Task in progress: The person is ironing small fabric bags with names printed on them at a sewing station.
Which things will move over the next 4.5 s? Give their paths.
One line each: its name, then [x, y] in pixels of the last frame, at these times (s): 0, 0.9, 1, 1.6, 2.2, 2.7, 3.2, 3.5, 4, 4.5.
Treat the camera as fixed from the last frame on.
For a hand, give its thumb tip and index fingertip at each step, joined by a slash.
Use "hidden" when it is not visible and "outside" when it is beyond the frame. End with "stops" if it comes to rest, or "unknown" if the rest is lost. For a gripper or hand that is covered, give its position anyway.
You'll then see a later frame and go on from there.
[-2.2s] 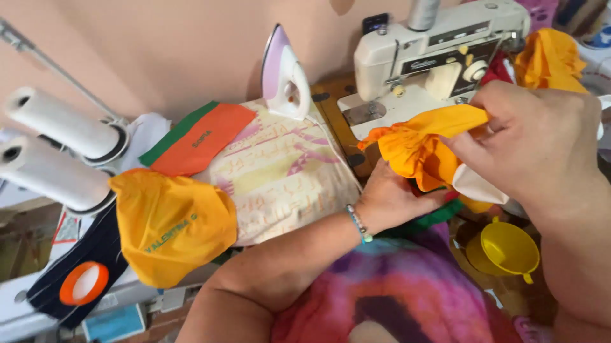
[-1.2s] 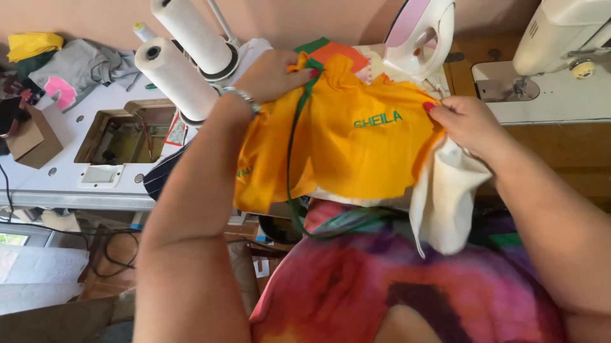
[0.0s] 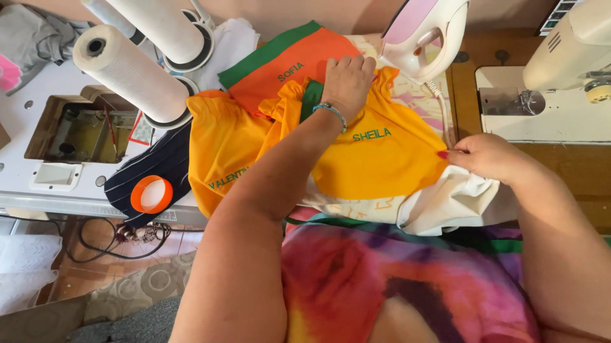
yellow fabric bag printed SHEILA: [374, 148] [363, 146] [363, 145] [367, 141] [370, 133] [370, 133] [370, 133] [370, 133] [370, 133] [372, 86]
white pressing cloth: [451, 202] [409, 180] [416, 175] [417, 182] [437, 235] [348, 213] [353, 166] [361, 124] [362, 144] [329, 158]
white and lilac iron: [425, 40] [425, 40] [425, 40] [425, 40] [425, 40] [425, 40] [425, 40] [425, 40] [421, 20] [394, 165]
left hand: [362, 75]/[365, 71] [349, 128]/[351, 113] [352, 128]/[350, 110] [357, 138]/[345, 121] [415, 230]/[427, 186] [319, 202]/[322, 188] [287, 172]/[285, 134] [297, 141]/[294, 97] [382, 154]/[390, 128] [363, 80]/[353, 70]
right hand: [441, 155]/[465, 168] [393, 101]/[405, 96] [416, 91]/[425, 81] [417, 97]/[424, 84] [442, 215]/[434, 207] [467, 252]/[437, 218] [446, 168]/[439, 160] [429, 99]/[443, 77] [436, 24]/[448, 8] [386, 161]/[416, 138]

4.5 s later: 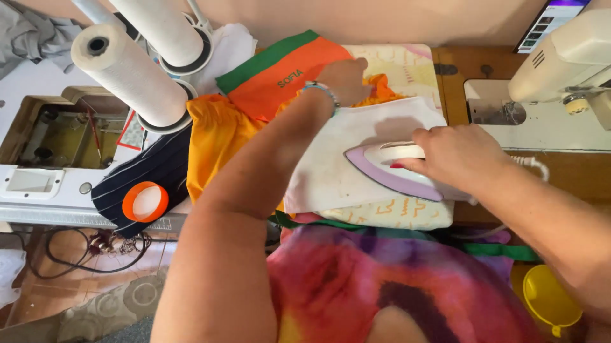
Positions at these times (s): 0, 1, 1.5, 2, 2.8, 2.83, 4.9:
yellow fabric bag printed SHEILA: [380, 93] [383, 87] [367, 92] [369, 106] stops
white pressing cloth: [353, 157] [353, 157] [353, 157] [353, 157] [353, 157] [353, 157] [386, 160]
white and lilac iron: [406, 170] [436, 163] [392, 144] [411, 167] [384, 153] [382, 157] hidden
left hand: [371, 87]/[360, 77] [362, 118]/[362, 74] [339, 110]/[331, 100] [334, 171]/[326, 146] [234, 185]/[232, 179] [233, 186]/[231, 180] [335, 136]/[334, 119]
right hand: [399, 165]/[427, 144] [422, 137]/[455, 153] [376, 142]/[399, 122] [401, 170]/[414, 151] [367, 152]/[390, 133] [366, 158]/[386, 137] unknown

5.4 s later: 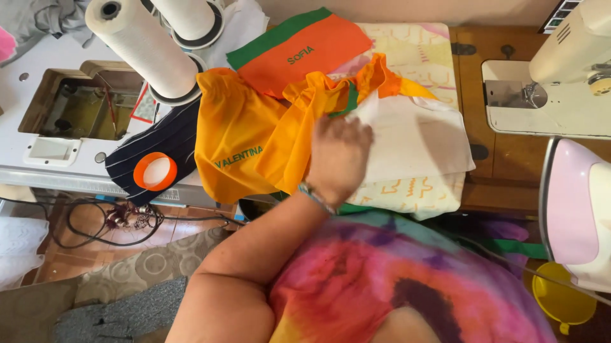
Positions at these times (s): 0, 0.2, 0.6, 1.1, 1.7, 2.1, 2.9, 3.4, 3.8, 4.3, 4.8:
yellow fabric bag printed SHEILA: [382, 84] [382, 84] [382, 84] [366, 140] [370, 121] [356, 139] [351, 100] [355, 98] [372, 138] stops
white pressing cloth: [406, 138] [436, 198] [408, 229] [364, 187] [364, 187] [364, 187] [364, 187] [364, 187] [364, 187] [389, 200] [382, 218]
white and lilac iron: hidden hidden [477, 165] [407, 111] [429, 148] [395, 112] [411, 118] [426, 121] [388, 110] [396, 131] [437, 137]
left hand: [369, 140]/[368, 135] [420, 281]/[425, 277] [372, 215]/[356, 225] [322, 154]/[323, 133] [323, 122]/[325, 116] [326, 118]/[322, 99] [324, 94]/[320, 74] [325, 94]/[317, 69] [340, 171]/[345, 143] [338, 166]/[342, 163] [365, 250]/[364, 227]

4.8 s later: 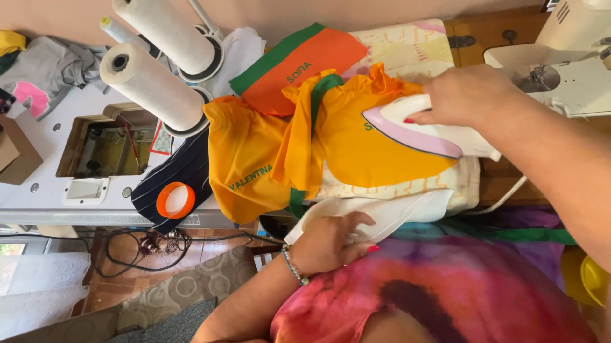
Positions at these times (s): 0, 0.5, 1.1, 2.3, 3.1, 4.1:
yellow fabric bag printed SHEILA: [361, 138] [361, 138] [361, 138] [361, 138] [379, 137] [318, 144]
white pressing cloth: [382, 214] [385, 226] [426, 237] [458, 233] [552, 159] [552, 159]
white and lilac iron: [425, 129] [375, 163] outside outside stops
left hand: [373, 248]/[370, 225] [377, 260]/[381, 253] [405, 275]/[407, 253] [446, 252]/[462, 225] [350, 85]/[354, 78] [293, 152]/[304, 133]
right hand: [407, 123]/[407, 81] [369, 164]/[384, 145] outside [489, 211]/[468, 204] [396, 128]/[417, 73] [392, 179]/[381, 162]

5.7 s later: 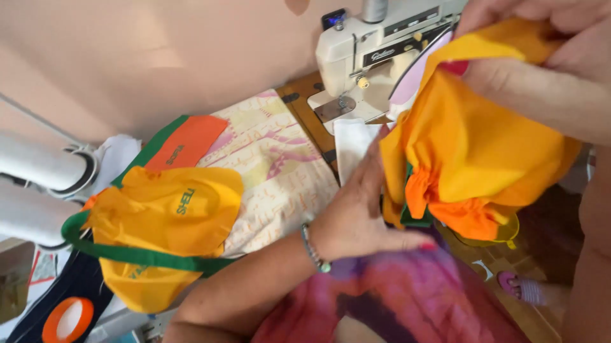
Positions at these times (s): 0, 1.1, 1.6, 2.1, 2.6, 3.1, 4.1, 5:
yellow fabric bag printed DAVID: [482, 143] [329, 149] [273, 122] [223, 98] [254, 159] [265, 161] [268, 164] [261, 162]
left hand: [411, 239]/[387, 135] [153, 138]/[156, 130] unknown
right hand: [444, 80]/[448, 59] [374, 95]/[374, 88] unknown

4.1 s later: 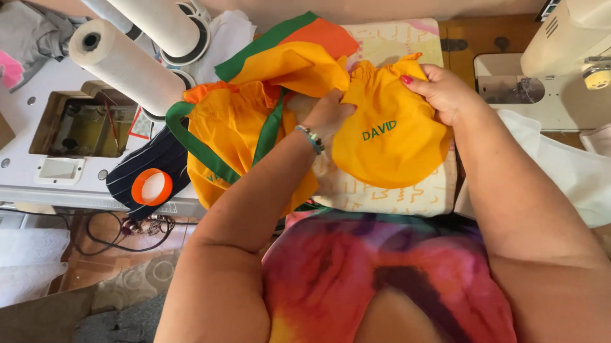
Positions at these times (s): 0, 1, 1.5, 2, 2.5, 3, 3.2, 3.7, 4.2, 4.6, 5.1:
white and lilac iron: outside outside outside [446, 172] [385, 114] [373, 130] [377, 151] [384, 164] [392, 127] [359, 194] [356, 172]
yellow fabric bag printed DAVID: [384, 131] [379, 129] [378, 131] [370, 133] [365, 138] [370, 158] [352, 139] [352, 139] [352, 139] [352, 139] [374, 124]
left hand: [360, 105]/[350, 97] [331, 117]/[321, 113] [337, 115]/[322, 109] [330, 102]/[324, 110] [326, 100]/[324, 110] [328, 120]/[310, 91] [334, 128]/[322, 101] outside outside [335, 173]/[332, 147] [367, 75]/[360, 61]
right hand: [401, 77]/[403, 71] outside outside [511, 169]/[532, 151] [395, 97]/[413, 82] [361, 120]/[385, 104] [355, 144]/[388, 127] [385, 159]/[414, 140] [394, 110]/[414, 97] [395, 194]/[418, 173] [402, 179]/[416, 163]

